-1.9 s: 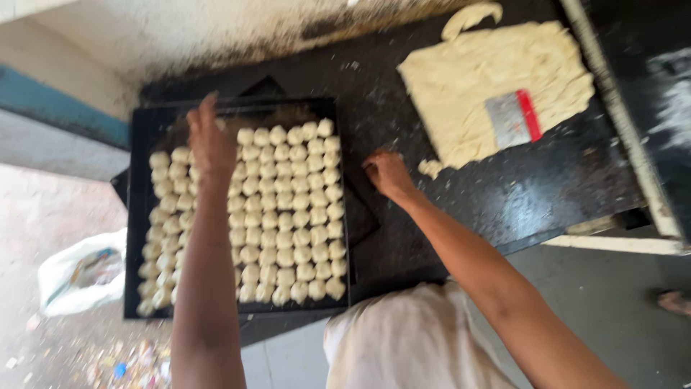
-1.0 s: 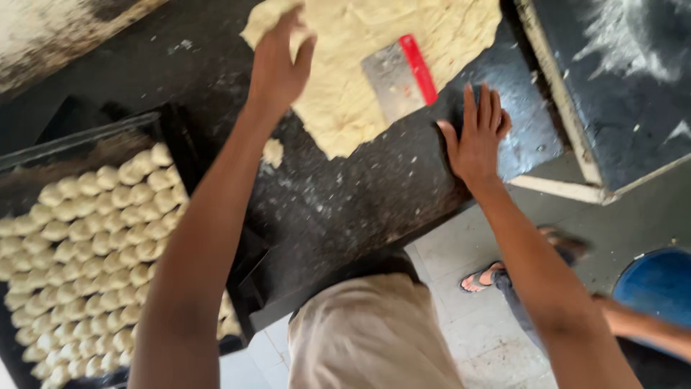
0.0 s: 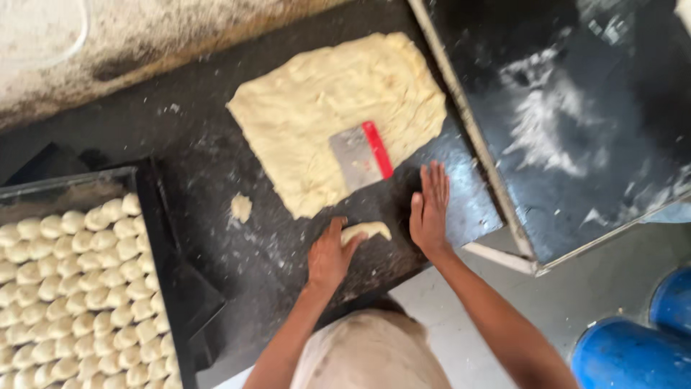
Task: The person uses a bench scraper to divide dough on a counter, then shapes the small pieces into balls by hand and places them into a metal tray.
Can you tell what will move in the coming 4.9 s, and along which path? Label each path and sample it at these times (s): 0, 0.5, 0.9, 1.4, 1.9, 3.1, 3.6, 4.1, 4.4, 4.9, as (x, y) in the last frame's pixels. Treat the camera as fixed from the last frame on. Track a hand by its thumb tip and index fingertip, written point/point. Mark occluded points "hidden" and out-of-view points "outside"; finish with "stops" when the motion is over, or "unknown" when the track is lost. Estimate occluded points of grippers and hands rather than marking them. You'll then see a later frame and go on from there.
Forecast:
bench scraper with red handle: (362, 155) (362, 155) (362, 155) (362, 155) (280, 218) (382, 138) stops
short curved dough strip: (362, 230) (294, 255) (276, 246) (277, 266) (283, 290) hidden hidden hidden hidden hidden
small dough ball: hidden hidden hidden hidden hidden (277, 287) (246, 266) (203, 231) (249, 264) (220, 309)
left hand: (365, 234)/(345, 214) (312, 256)/(291, 211) (273, 266)/(270, 238) (283, 268)/(277, 246) (278, 272)/(282, 252) (292, 265)/(277, 250) (256, 249)/(265, 226) (232, 230)/(218, 212) (266, 245)/(253, 219) (253, 274)/(247, 260)
right hand: (406, 203)/(415, 174) (324, 270)/(336, 213) (273, 297)/(279, 226) (350, 198)/(352, 175) (285, 219)/(293, 202) (295, 248)/(288, 238) (272, 236)/(258, 214) (295, 255)/(288, 227) (277, 241)/(261, 226) (258, 263)/(247, 248)

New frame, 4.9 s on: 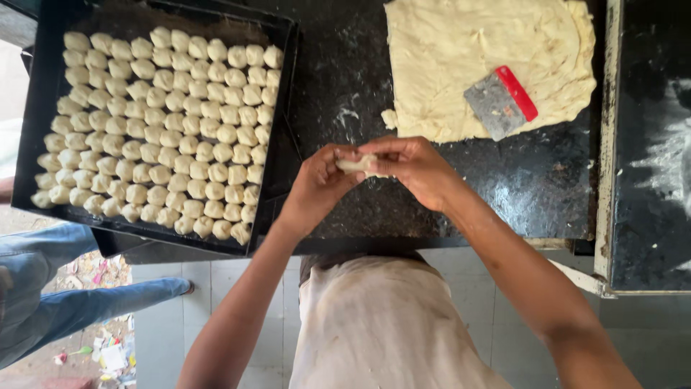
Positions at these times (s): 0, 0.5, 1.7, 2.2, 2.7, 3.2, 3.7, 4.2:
small dough ball: (357, 164) (298, 139) (127, 2) stops
small dough ball: hidden hidden (336, 138) (370, 141) (419, 150) (400, 135) (345, 140) hidden
left hand: (357, 170)/(356, 157) (304, 150)/(321, 128) (353, 150)/(349, 126) (359, 146)/(363, 135) (405, 152)/(412, 134) (384, 135)/(384, 124) (342, 141)/(352, 127) (173, 52)/(171, 34)
right hand: (367, 161)/(361, 146) (316, 142)/(312, 125) (399, 129)/(397, 108) (369, 182)/(368, 176) (410, 175)/(417, 140) (405, 176)/(409, 166) (356, 166)/(350, 152) (391, 129)/(383, 123)

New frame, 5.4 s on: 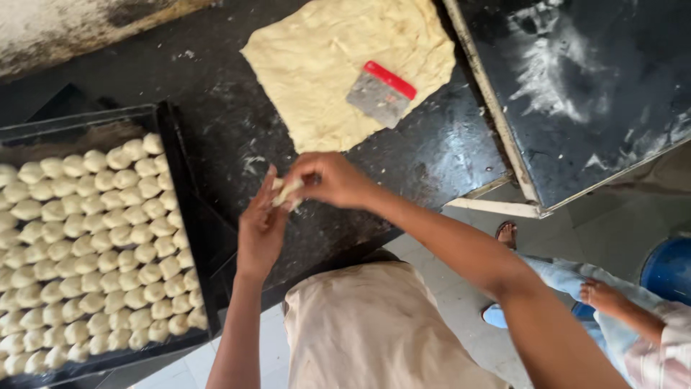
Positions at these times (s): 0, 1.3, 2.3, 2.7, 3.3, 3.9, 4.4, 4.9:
small dough ball: (286, 191) (203, 236) outside stops
small dough ball: hidden hidden (287, 177) (224, 189) (268, 178) (275, 188) (252, 199) (221, 217)
left hand: (283, 201)/(282, 182) (233, 224)/(238, 200) (117, 189)/(97, 166) (239, 192)/(236, 170) (272, 177)/(263, 162) (279, 191)/(280, 174) (275, 195)/(270, 174) (245, 208)/(229, 199)
right hand: (291, 192)/(287, 183) (253, 230)/(234, 221) (309, 171)/(309, 166) (329, 135)/(320, 123) (316, 195)/(308, 191) (302, 199)/(280, 186) (289, 206)/(264, 185) (248, 200)/(230, 193)

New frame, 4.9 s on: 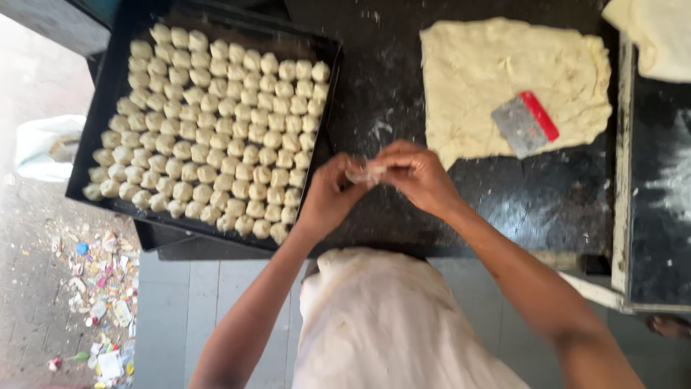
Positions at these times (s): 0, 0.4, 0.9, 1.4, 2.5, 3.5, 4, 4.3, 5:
bench scraper with red handle: (525, 124) (525, 124) (525, 124) (519, 165) (466, 64) (481, 99) (536, 88) (547, 99) (547, 99)
long dough strip: hidden hidden hidden hidden hidden (448, 98) (448, 98) (452, 112) (477, 176)
small dough ball: (365, 174) (317, 157) (266, 86) (217, 18) stops
left hand: (368, 178)/(359, 165) (332, 167)/(343, 144) (101, 123)/(92, 117) (345, 195)/(347, 179) (393, 198)/(388, 178) (392, 205)/(387, 185) (394, 194)/(391, 174) (397, 198)/(395, 177) (434, 185)/(435, 172)
right hand: (380, 173)/(370, 160) (341, 157)/(353, 108) (345, 226)/(348, 210) (512, 170)/(557, 145) (458, 64)/(468, 53) (475, 101)/(495, 80) (541, 65)/(582, 46) (435, 82)/(447, 55) (501, 180)/(494, 172)

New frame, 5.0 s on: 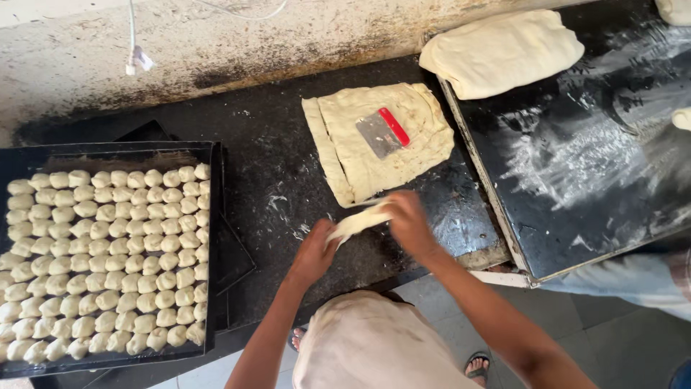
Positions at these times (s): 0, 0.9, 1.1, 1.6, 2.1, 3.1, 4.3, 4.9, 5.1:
bench scraper with red handle: (382, 132) (382, 132) (382, 132) (382, 132) (382, 132) (288, 205) (401, 218) (437, 191) (427, 180)
long dough strip: (362, 220) (365, 223) (358, 235) (368, 226) (358, 226) (355, 222) hidden hidden hidden
small dough ball: hidden hidden hidden hidden hidden (285, 253) (290, 242) (310, 220) (324, 219)
left hand: (338, 240)/(335, 228) (332, 244)/(318, 236) (335, 240)/(325, 232) (314, 247)/(314, 234) (285, 254)/(283, 243) (275, 257)/(270, 240) (277, 233)/(282, 227) (307, 226)/(301, 209) (318, 225)/(315, 204)
right hand: (391, 213)/(381, 208) (394, 217)/(402, 207) (388, 218)/(399, 207) (358, 257)/(366, 219) (319, 258)/(316, 243) (295, 212)/(303, 188) (399, 212)/(412, 200) (433, 187)/(449, 169) (426, 161)/(451, 138)

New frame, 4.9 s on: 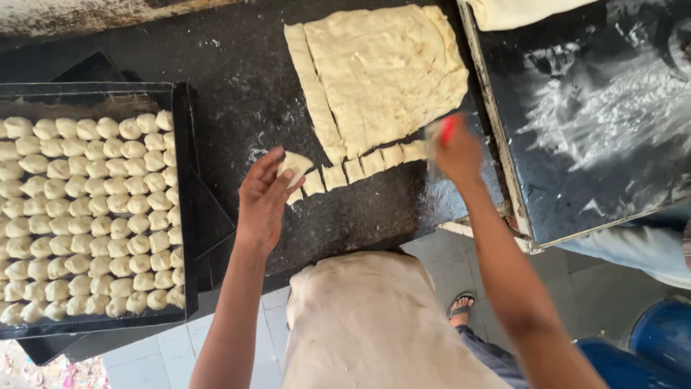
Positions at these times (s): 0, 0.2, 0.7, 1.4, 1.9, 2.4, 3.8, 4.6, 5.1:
bench scraper with red handle: (441, 140) (429, 129) (380, 114) stops
small dough ball: (294, 166) (301, 171) (216, 217) (271, 183) (218, 188) (86, 112) (115, 101) stops
small dough ball: hidden hidden hidden hidden hidden hidden (266, 185) (251, 146) (238, 176)
left hand: (287, 174)/(282, 154) (298, 174)/(297, 150) (252, 196)/(262, 181) (285, 186)/(283, 168) (247, 183)/(255, 156) (125, 131)/(118, 102) (270, 190)/(264, 166) (266, 160)/(261, 143) (233, 183)/(243, 160)
right hand: (436, 135)/(458, 115) (432, 106)/(465, 78) (261, 211)/(239, 202) (311, 187)/(294, 159) (254, 190)/(242, 182) (176, 114)/(145, 96) (269, 183)/(264, 175) (301, 178)/(302, 158) (233, 169)/(217, 148)

